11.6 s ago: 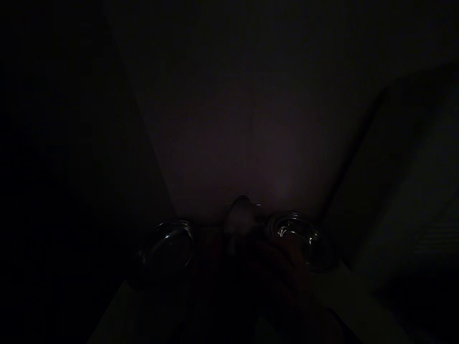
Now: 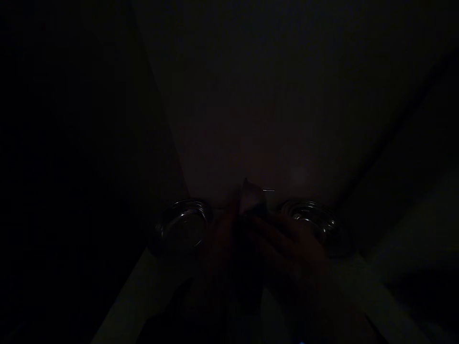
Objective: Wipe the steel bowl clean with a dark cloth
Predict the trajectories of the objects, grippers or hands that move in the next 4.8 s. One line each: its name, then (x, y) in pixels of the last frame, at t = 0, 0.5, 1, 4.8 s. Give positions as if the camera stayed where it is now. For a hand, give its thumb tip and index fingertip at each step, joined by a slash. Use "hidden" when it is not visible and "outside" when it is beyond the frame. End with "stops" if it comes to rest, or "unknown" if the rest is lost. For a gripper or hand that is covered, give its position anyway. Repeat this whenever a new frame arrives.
steel bowl: hidden (255, 206) (256, 208) (245, 204)
right hand: (262, 239)/(245, 230) (269, 238)/(250, 225) (272, 233)/(255, 221) (267, 237)/(251, 225)

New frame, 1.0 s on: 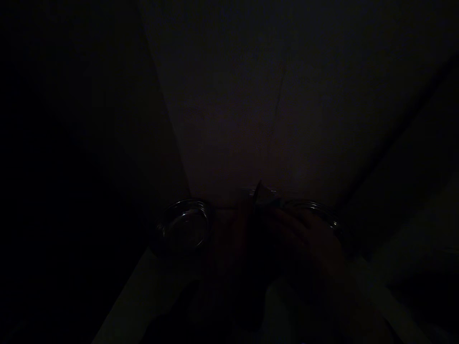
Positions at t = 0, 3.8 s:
steel bowl: (261, 205) (249, 202)
dark cloth: (256, 266) (249, 254)
left hand: (250, 199)/(258, 214) (218, 194)/(229, 195)

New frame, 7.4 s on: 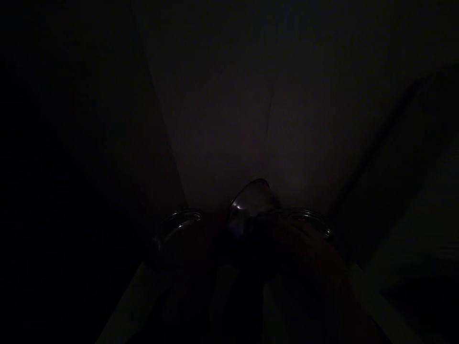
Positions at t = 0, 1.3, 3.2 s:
left hand: (223, 206)/(230, 213) (225, 214)/(228, 221) (233, 211)/(239, 204)
right hand: (276, 247)/(259, 232) (275, 245)/(263, 228) (268, 245)/(262, 217)

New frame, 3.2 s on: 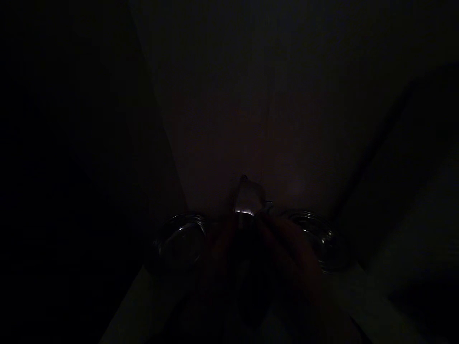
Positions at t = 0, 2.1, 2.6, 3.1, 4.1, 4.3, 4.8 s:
steel bowl: (248, 205) hidden (252, 222) (256, 218) stops
dark cloth: (255, 269) (264, 276) (265, 280) (262, 274) (263, 277) (260, 277) (261, 274)
right hand: (268, 247)/(262, 218) (261, 241)/(248, 226) (261, 243)/(245, 230) (265, 241)/(251, 221) (259, 244)/(244, 234) (259, 247)/(243, 235) (261, 243)/(246, 229)

